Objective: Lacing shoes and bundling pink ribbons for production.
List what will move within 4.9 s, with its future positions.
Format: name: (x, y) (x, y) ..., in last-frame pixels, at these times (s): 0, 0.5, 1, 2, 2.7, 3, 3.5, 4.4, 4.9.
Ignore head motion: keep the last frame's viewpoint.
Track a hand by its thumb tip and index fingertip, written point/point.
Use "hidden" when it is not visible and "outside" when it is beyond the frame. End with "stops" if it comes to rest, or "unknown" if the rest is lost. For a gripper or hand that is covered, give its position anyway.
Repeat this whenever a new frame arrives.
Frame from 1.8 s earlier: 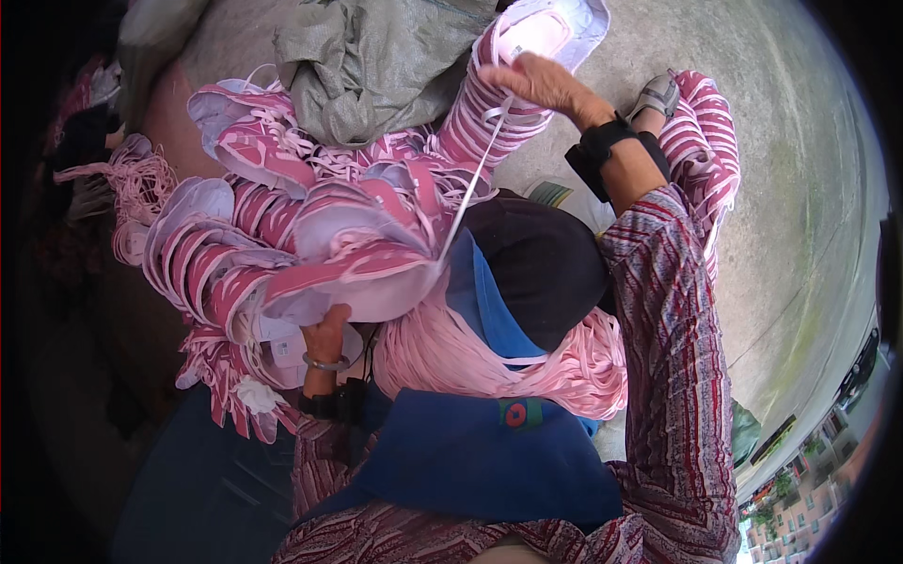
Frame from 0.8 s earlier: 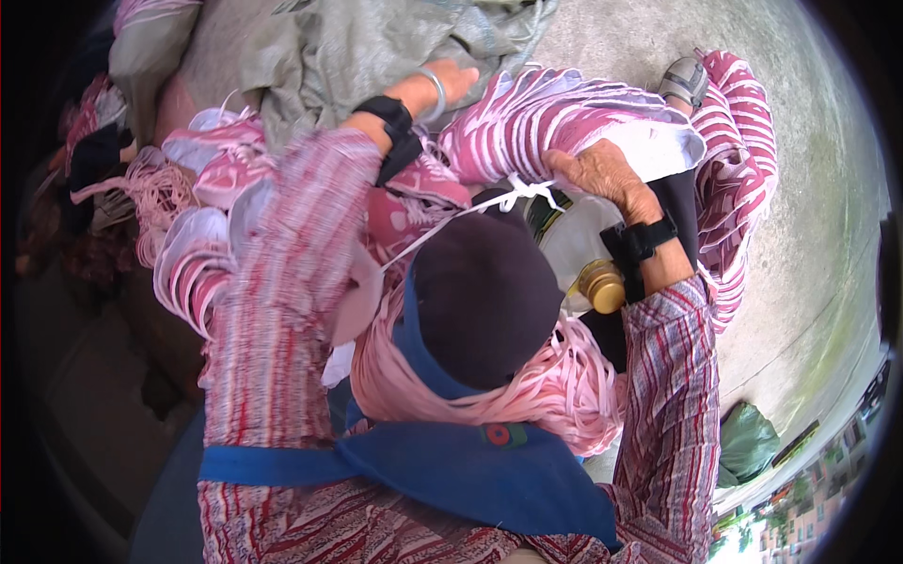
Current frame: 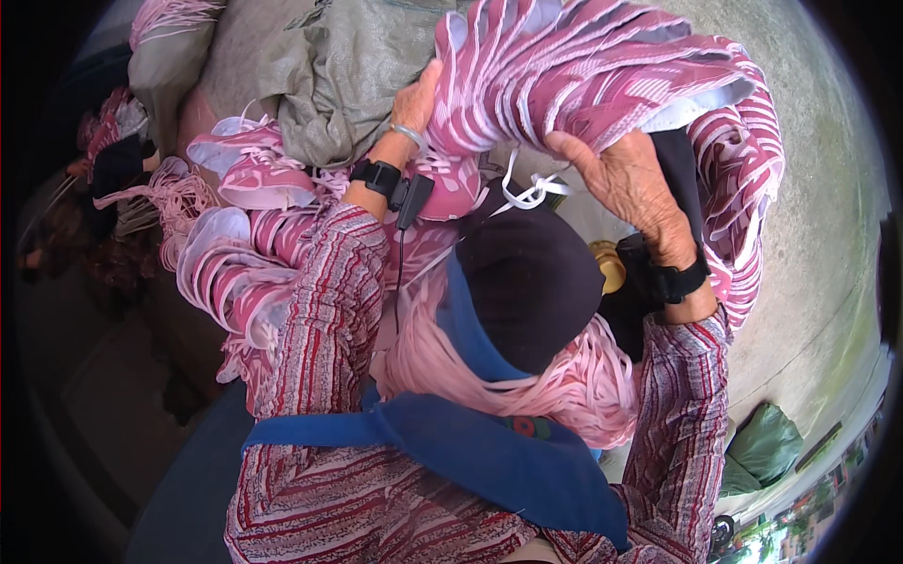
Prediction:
stack of nested pink shoe uppers: (581, 82) (525, 96) (542, 211) (556, 250) (642, 260) (648, 283) (647, 382) (574, 329) (584, 358)
laced pink shoe upper: (348, 283) (241, 291) (349, 423) (407, 473) (434, 389) (443, 391) (443, 391) (462, 322) (470, 343)
right hand: (561, 141)/(564, 117) (652, 223)/(643, 124) (743, 262)/(707, 217) (837, 203)/(813, 131) (727, 218)/(702, 189) (740, 253)/(702, 212) (667, 425)/(697, 412) (625, 325)/(625, 306) (654, 353)/(650, 352)

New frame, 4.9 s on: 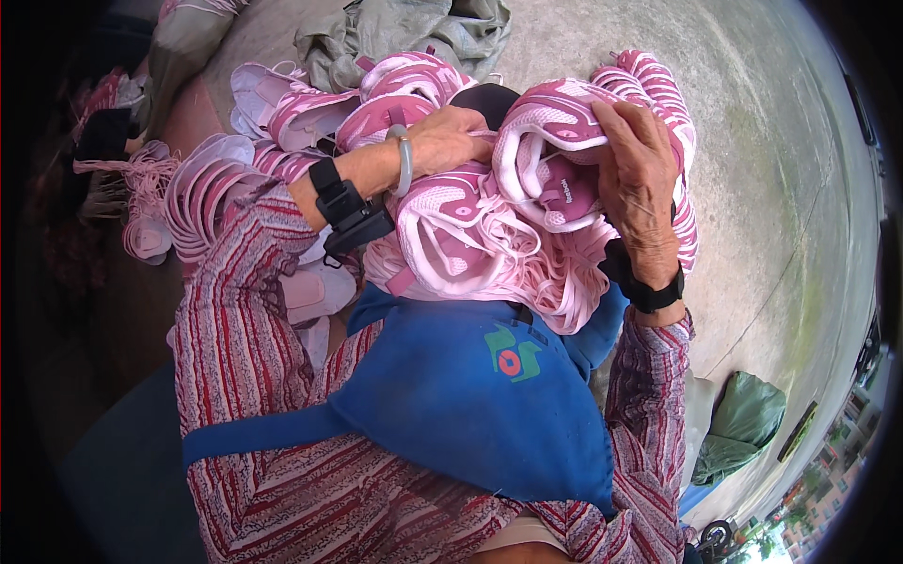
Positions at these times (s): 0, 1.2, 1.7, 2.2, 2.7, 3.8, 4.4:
stack of nested pink shoe uppers: (562, 149) (585, 151) (588, 157) (593, 154) (611, 155) (614, 152) (579, 132)
laced pink shoe upper: (454, 233) (480, 234) (441, 157) (427, 117) (433, 132) (449, 134) (378, 120)
left hand: (489, 151)/(480, 144) (524, 163)/(506, 158) (427, 71)/(435, 76) (377, 17)/(395, 32) (415, 53)/(425, 53) (422, 53)/(426, 49) (304, 101)/(284, 98)
right hand: (608, 141)/(599, 103) (561, 186)/(555, 153) (574, 169)/(571, 134) (553, 171)/(555, 128) (511, 184)/(512, 184) (510, 201)/(518, 204) (561, 164)/(563, 108)

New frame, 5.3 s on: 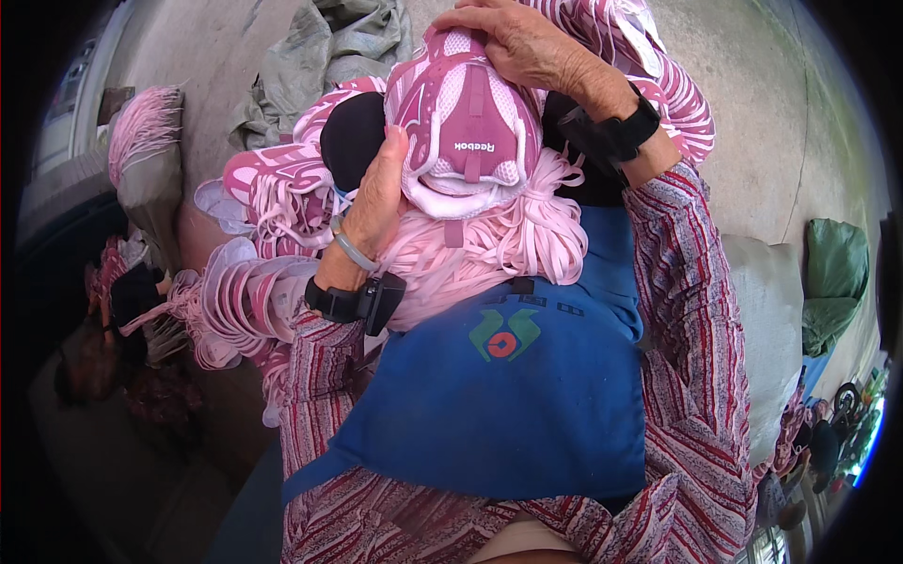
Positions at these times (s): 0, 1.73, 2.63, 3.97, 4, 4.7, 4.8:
stack of nested pink shoe uppers: (463, 120) (473, 116) (478, 120) (480, 121) (476, 123) (481, 126) (478, 133)
left hand: (385, 126)/(418, 125) (435, 139)/(432, 94) (442, 161)/(423, 138) (451, 180)/(461, 127) (448, 180)/(459, 129) (479, 156)/(434, 95) (459, 158)/(420, 96)
right hand: (483, 45)/(441, 27) (470, 132)/(507, 86) (516, 152)/(493, 91) (543, 166)/(531, 114) (542, 167)/(529, 114) (532, 177)/(522, 123) (572, 192)/(568, 150)

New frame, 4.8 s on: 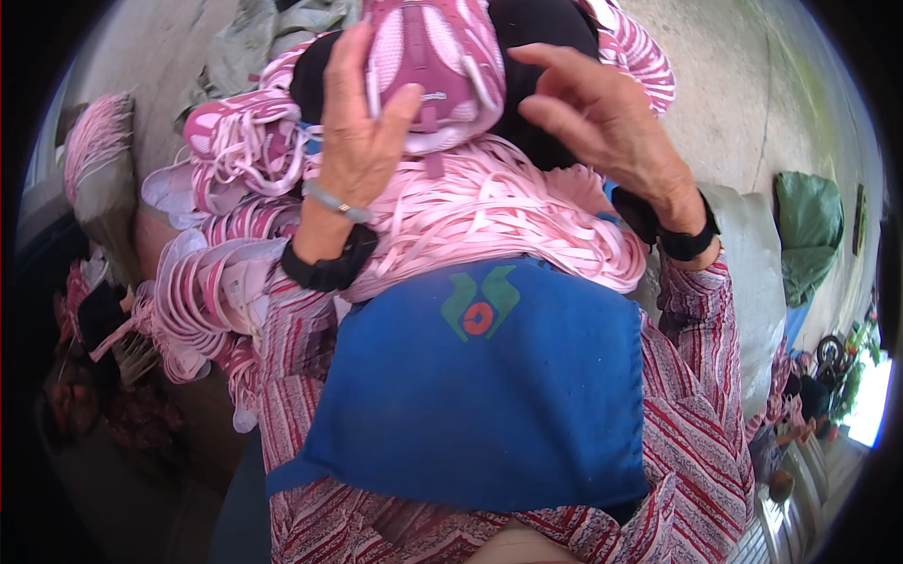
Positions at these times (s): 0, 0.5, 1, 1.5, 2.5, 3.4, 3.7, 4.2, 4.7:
stack of nested pink shoe uppers: (430, 70) (421, 45) stops
bundle of pink shoelaces: (480, 219) (484, 203) (486, 221) (550, 168) (512, 171) (484, 167) (473, 168) (500, 162) (459, 183)
single pink shoelace: hidden hidden hidden hidden hidden (670, 156) (733, 170) (777, 233) (775, 105)
left hand: (410, 90)/(365, 30) (603, 230)/(604, 172) (552, 244)/(529, 195) (666, 137)/(686, 95) (632, 196)/(638, 125) (626, 196)/(639, 139) (630, 196)/(639, 142) (621, 193)/(638, 139) (731, 120)/(738, 92)
right hand: (541, 114)/(532, 72) (638, 211)/(629, 207) (572, 243)/(580, 200) (682, 143)/(688, 114) (683, 168)/(679, 157) (679, 167)/(685, 169) (805, 176)/(802, 177) unknown

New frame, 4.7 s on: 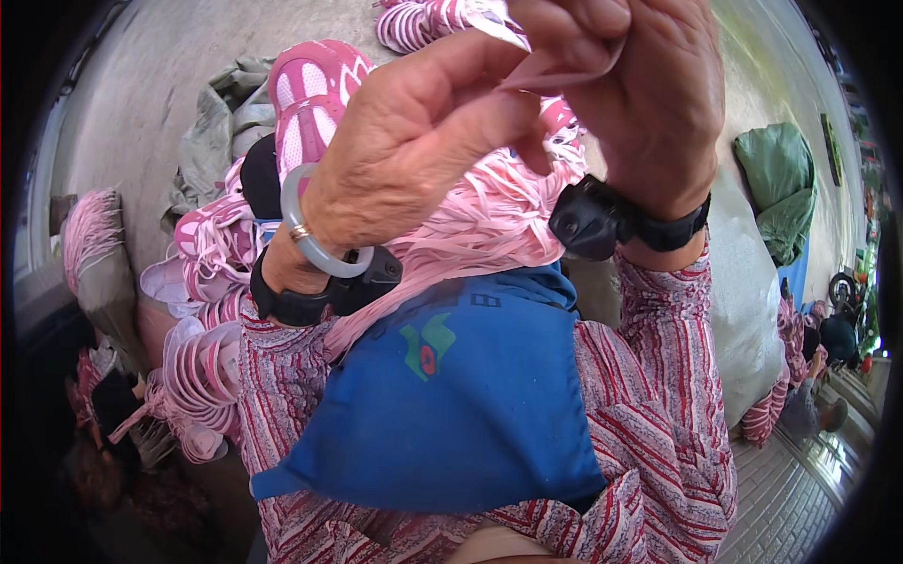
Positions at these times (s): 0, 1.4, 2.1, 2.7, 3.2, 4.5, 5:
single pink shoelace: (564, 73) (310, 145) (318, 152) (337, 121) (317, 140) (373, 114) (311, 147)
left hand: (524, 115)/(545, 82) (227, 205)/(204, 190) (319, 163)/(302, 102) (309, 150)/(297, 150) (258, 188)/(254, 176) (355, 117)/(349, 101) (128, 238)/(122, 219)
right hand: outside (339, 150)/(350, 128) outside (457, 72)/(427, 59) (407, 128)/(385, 118) (398, 95)/(403, 91) (376, 108)/(377, 101)

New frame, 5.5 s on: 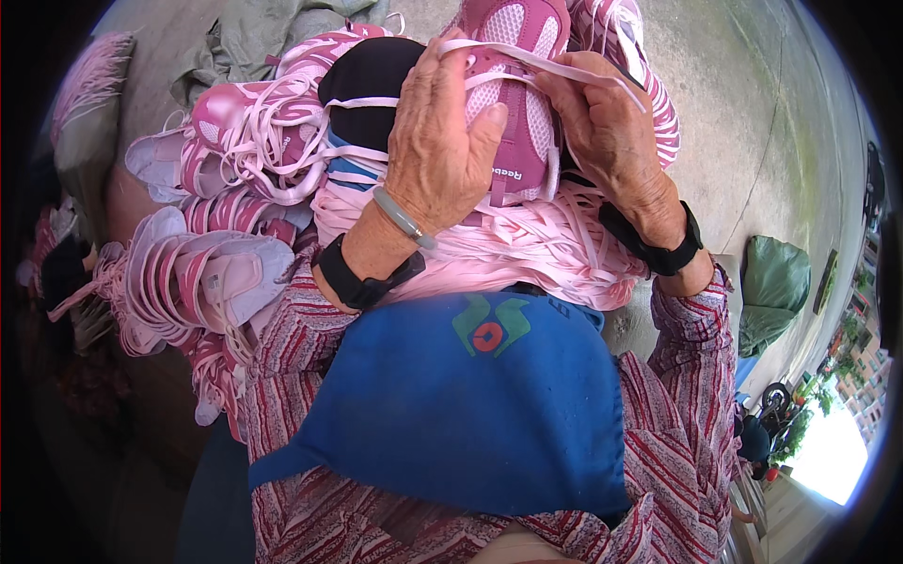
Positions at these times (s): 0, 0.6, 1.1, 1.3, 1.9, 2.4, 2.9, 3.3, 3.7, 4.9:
single pink shoelace: (511, 59) (489, 86) (457, 83) (472, 87) (502, 88) (502, 88) (543, 76) (521, 92) (464, 77) (461, 106)
left hand: (513, 113)/(474, 40) (493, 111)/(448, 49) (254, 67)/(272, 49) (152, 78)/(163, 50) (501, 93)/(477, 94) (493, 93)/(471, 88) (513, 86)/(529, 74) (490, 79)/(494, 62) (409, 36)/(430, 41) (457, 107)/(467, 92)
right hand: (538, 87)/(553, 72) (539, 84)/(555, 89) (557, 84)/(564, 90) (549, 80)/(557, 89) (541, 97)/(545, 86) (535, 95)/(526, 70) (569, 90)/(573, 71) (559, 91)/(554, 72) (495, 94)/(491, 74) (486, 117)/(469, 106)

